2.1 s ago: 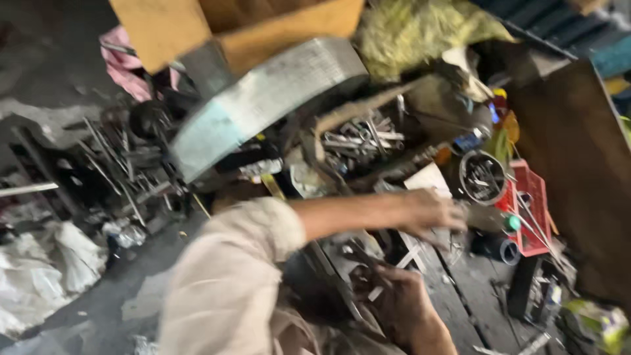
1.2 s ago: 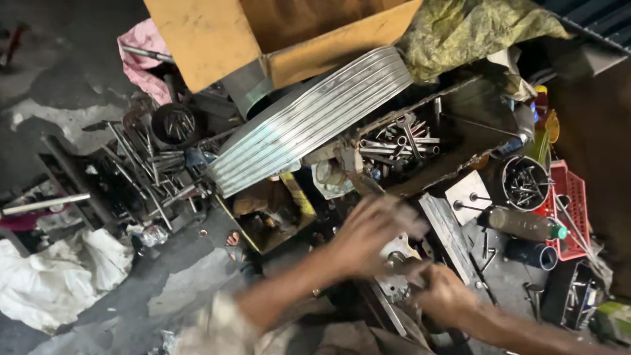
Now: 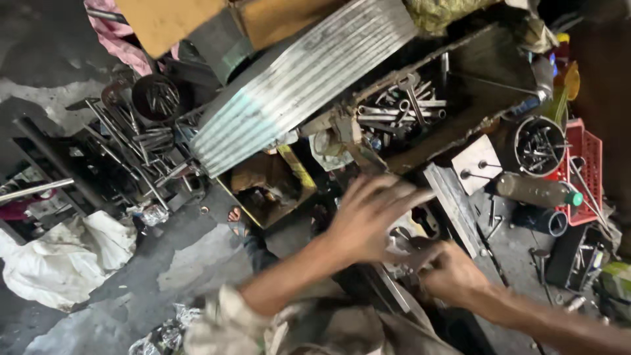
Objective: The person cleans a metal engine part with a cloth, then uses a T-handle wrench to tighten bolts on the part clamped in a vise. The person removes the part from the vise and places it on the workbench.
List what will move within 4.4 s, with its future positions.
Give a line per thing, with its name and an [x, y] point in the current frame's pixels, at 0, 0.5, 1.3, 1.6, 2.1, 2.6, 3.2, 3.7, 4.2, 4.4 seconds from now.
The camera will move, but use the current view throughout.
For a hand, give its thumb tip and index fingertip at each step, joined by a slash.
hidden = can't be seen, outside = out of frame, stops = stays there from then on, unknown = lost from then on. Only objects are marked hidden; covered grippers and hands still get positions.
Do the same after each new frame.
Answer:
steel T-handle wrench shaft: [416, 247] [414, 234] [461, 248] [431, 238] [415, 234] [403, 246] [432, 264] [433, 293] [394, 251] [469, 311]
thin steel handle rod: hidden hidden [419, 288] [401, 283] [394, 259] [423, 250] [469, 308] [458, 340] outside [454, 351]
left hand: [428, 247]/[425, 189] [460, 193]/[464, 182] [361, 160]/[360, 159] [350, 152]/[346, 151] [321, 149]/[318, 146] [341, 165]/[341, 156] [399, 232]/[396, 226] [367, 203]/[398, 187] [407, 279]/[408, 268] [437, 327]/[471, 297]
right hand: [418, 269]/[405, 250] [482, 287]/[450, 258] [435, 250]/[452, 247] [413, 242]/[429, 241] [398, 235]/[402, 236] [417, 239]/[400, 232] [457, 300]/[436, 290] [438, 325]/[433, 315] outside/[526, 325] outside/[513, 314]

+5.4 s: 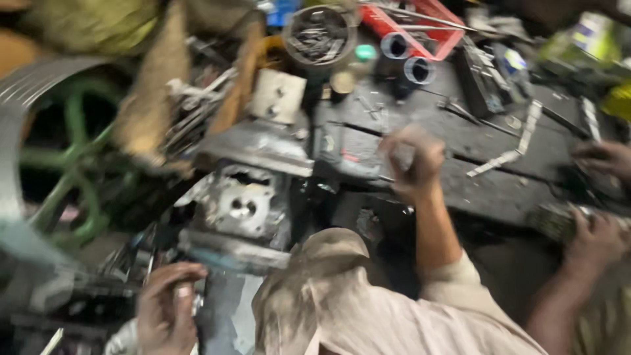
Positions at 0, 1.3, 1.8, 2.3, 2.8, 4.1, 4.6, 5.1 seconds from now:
finned metal cylinder head: [243, 202] [267, 194] [257, 208] [310, 215] [468, 175] [466, 169] [438, 175] [465, 201]
bench vise with handle: [232, 251] [271, 238] [257, 255] [312, 169] stops
left hand: [191, 285]/[189, 271] [310, 272]/[310, 266] [294, 283]/[296, 274] [261, 311]/[266, 304] [378, 274]/[371, 265] [336, 146]/[329, 160] [394, 213]/[392, 218] [371, 178]/[373, 191]
right hand: [395, 148]/[395, 144] [287, 203]/[299, 183] [276, 225]/[287, 201] [331, 235]/[339, 203] [493, 205]/[505, 157] [491, 192]/[513, 153] [460, 188]/[488, 165] [507, 214]/[540, 194]

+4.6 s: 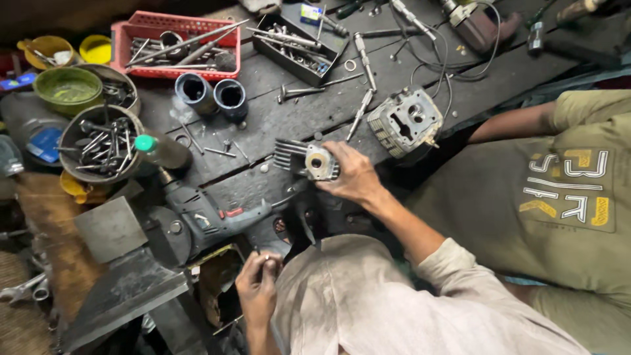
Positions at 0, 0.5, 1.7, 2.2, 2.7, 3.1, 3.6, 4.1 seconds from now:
finned metal cylinder head: [307, 160] [344, 170] [487, 115] [489, 80] [495, 82] stops
left hand: [273, 258]/[276, 261] [232, 236]/[246, 242] [300, 118]/[309, 129] [422, 96]/[421, 109] [537, 66]/[534, 69] [589, 3]/[587, 4] [585, 23]/[570, 18] [583, 63]/[582, 60]
right hand: [318, 181]/[324, 145] [363, 195]/[379, 152] [554, 82]/[555, 72] [588, 35]/[590, 32] [621, 16]/[616, 13] [613, 24]/[608, 5] outside outside

